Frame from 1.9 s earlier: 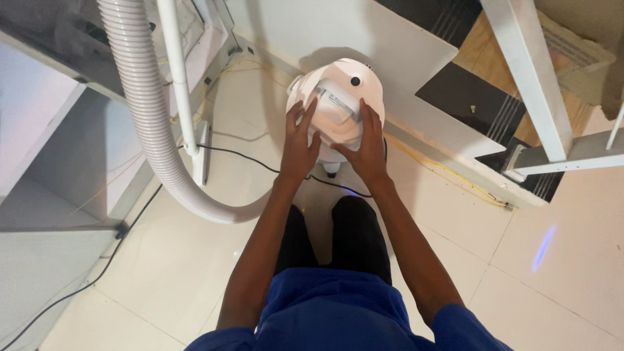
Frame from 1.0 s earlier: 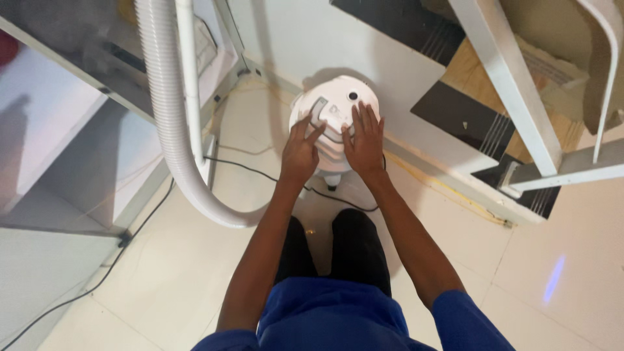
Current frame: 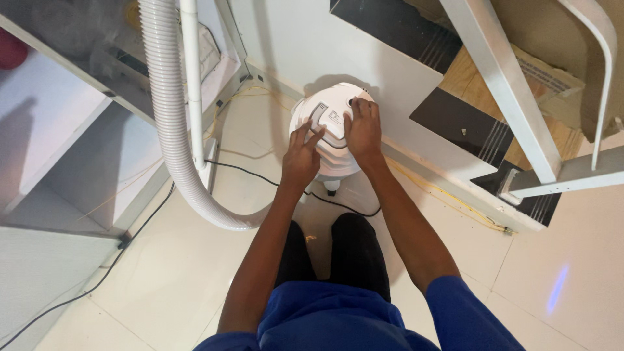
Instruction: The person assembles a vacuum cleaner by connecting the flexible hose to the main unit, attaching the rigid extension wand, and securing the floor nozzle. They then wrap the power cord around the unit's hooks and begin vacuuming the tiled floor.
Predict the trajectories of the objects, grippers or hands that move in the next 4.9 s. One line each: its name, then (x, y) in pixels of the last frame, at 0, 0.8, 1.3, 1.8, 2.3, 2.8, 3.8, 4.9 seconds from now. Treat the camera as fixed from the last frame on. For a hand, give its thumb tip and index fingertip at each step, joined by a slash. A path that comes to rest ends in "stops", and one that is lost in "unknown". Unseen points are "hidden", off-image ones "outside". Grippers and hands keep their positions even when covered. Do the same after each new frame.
left hand: (312, 152)/(324, 129) (312, 154)/(324, 129) (317, 152)/(324, 128) (318, 154)/(323, 130) (315, 163)/(322, 127) (319, 195)/(323, 161) (296, 203)/(293, 176) unknown
right hand: (345, 115)/(354, 101) (346, 118)/(352, 104) (349, 129)/(356, 108) (345, 124)/(355, 102) (344, 153)/(357, 128) (348, 189)/(348, 161) (328, 199)/(328, 181) unknown

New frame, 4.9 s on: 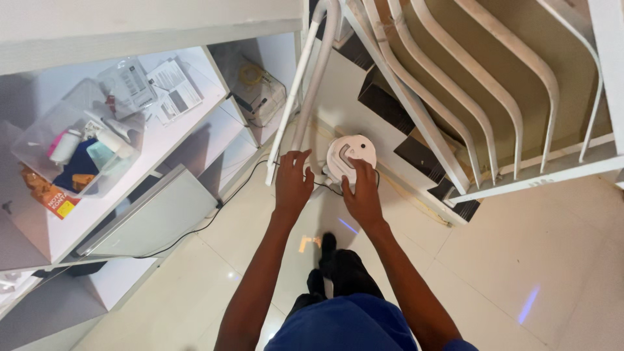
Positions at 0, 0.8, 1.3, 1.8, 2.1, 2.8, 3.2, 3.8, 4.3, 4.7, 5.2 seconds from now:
white vacuum hose and wand with floor nozzle: (300, 73) (300, 73) (300, 73) (313, 63) (319, 68) (309, 93) (290, 132) (269, 208) (267, 264) (271, 269) (281, 287)
left hand: (309, 170)/(309, 151) (321, 125)/(321, 105) (308, 61)/(315, 41) (307, 49)/(312, 29) (309, 37)/(311, 19) (319, 77)/(321, 58) (315, 139)/(313, 133) (268, 225)/(259, 220) (261, 274)/(250, 273) (261, 282)/(264, 283) (266, 320)/(278, 313)
right hand: (344, 179)/(349, 159) (348, 130)/(354, 112) (332, 65)/(339, 51) (324, 41)/(336, 36) (320, 52)/(329, 48) (324, 112)/(329, 87) (338, 199)/(334, 163) (320, 306)/(306, 267) outside/(292, 329) outside/(302, 349) outside

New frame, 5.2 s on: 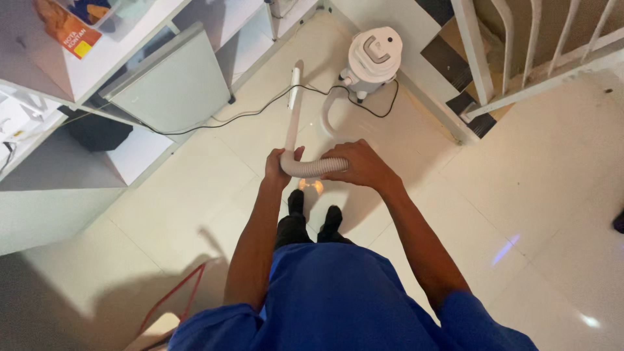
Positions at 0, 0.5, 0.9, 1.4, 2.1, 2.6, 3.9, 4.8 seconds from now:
white vacuum hose and wand with floor nozzle: (290, 148) (293, 163) (289, 165) (289, 158) (311, 151) (325, 147) (300, 149) (279, 163)
left hand: (281, 151)/(292, 150) (281, 162)/(297, 161) (280, 151)/(285, 153) (294, 155)/(288, 154) (322, 181)/(311, 156) (318, 165)/(318, 158) (311, 155)/(311, 159) (285, 170)/(298, 168)
right hand: (324, 181)/(325, 164) (333, 199)/(329, 183) (334, 209)/(329, 193) (324, 225)/(319, 210) (318, 154)/(308, 154) (328, 155)/(320, 156) (307, 188)/(313, 188) (289, 209)/(296, 198)

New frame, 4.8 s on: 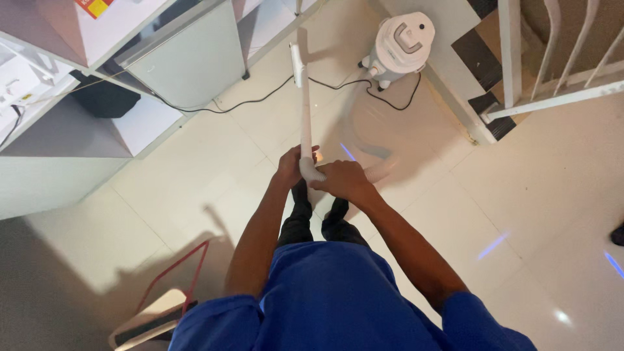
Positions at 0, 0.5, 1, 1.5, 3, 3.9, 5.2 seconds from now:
white vacuum hose and wand with floor nozzle: (306, 138) (297, 136) (290, 144) (314, 148) (311, 143) (304, 128) (298, 154)
left hand: (304, 147)/(317, 146) (302, 150)/(303, 152) (298, 163)/(298, 164) (316, 164)/(317, 166) (310, 159)/(301, 150) (302, 131)/(303, 137) (304, 173)/(292, 159)
right hand: (312, 187)/(317, 177) (306, 200)/(309, 175) (313, 211)/(319, 190) (332, 210)/(333, 191) (329, 196)/(336, 180) (327, 181)/(332, 166) (315, 195)/(306, 187)

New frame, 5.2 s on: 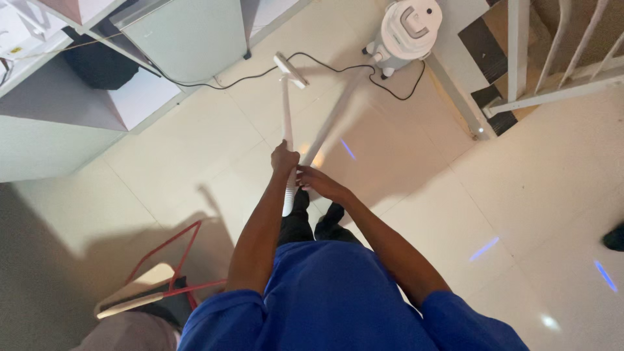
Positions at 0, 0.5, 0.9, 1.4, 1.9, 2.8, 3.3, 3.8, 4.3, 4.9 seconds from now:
white vacuum hose and wand with floor nozzle: (289, 135) (295, 132) (299, 119) (302, 104) (324, 88) (326, 33) (336, 64) (344, 68) (343, 71) (336, 62)
left hand: (294, 155)/(283, 140) (306, 156)/(290, 139) (307, 128)/(305, 131) (308, 122)/(295, 108) (315, 141)/(306, 111) (339, 34)/outside (335, 91)/(332, 49) (329, 101)/(329, 59) (331, 109)/(331, 62) (325, 97)/(320, 57)
right hand: (301, 177)/(294, 169) (298, 176)/(294, 172) (307, 153)/(306, 149) (327, 132)/(315, 136) (326, 92)/(325, 87) (304, 89)/(317, 64) outside outside outside outside

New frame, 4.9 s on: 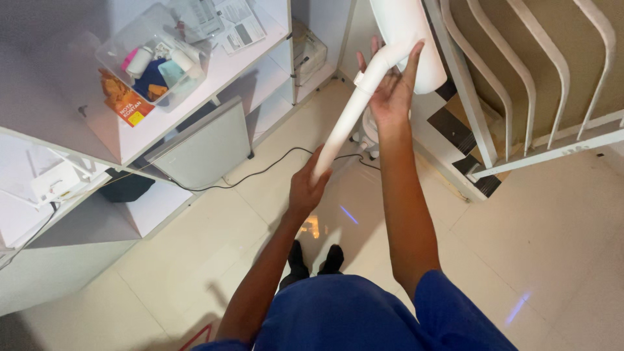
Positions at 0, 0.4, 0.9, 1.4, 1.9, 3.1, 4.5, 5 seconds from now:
white vacuum hose and wand with floor nozzle: (332, 146) (327, 143) (328, 145) (325, 136) (332, 149) (331, 157) (316, 164) (310, 175)
left hand: (329, 170)/(320, 145) (327, 160)/(317, 137) (324, 163)/(316, 141) (326, 149)/(315, 126) (326, 163)/(318, 138) (337, 177)/(322, 160) (320, 175)/(311, 174) (309, 185)/(302, 190)
right hand: (422, 48)/(393, 41) (404, 57)/(418, 51) (390, 57)/(392, 51) (316, 183)/(312, 181) (329, 158)/(323, 148) (327, 206)/(320, 207) (326, 199)/(320, 206) (322, 211)/(325, 198)

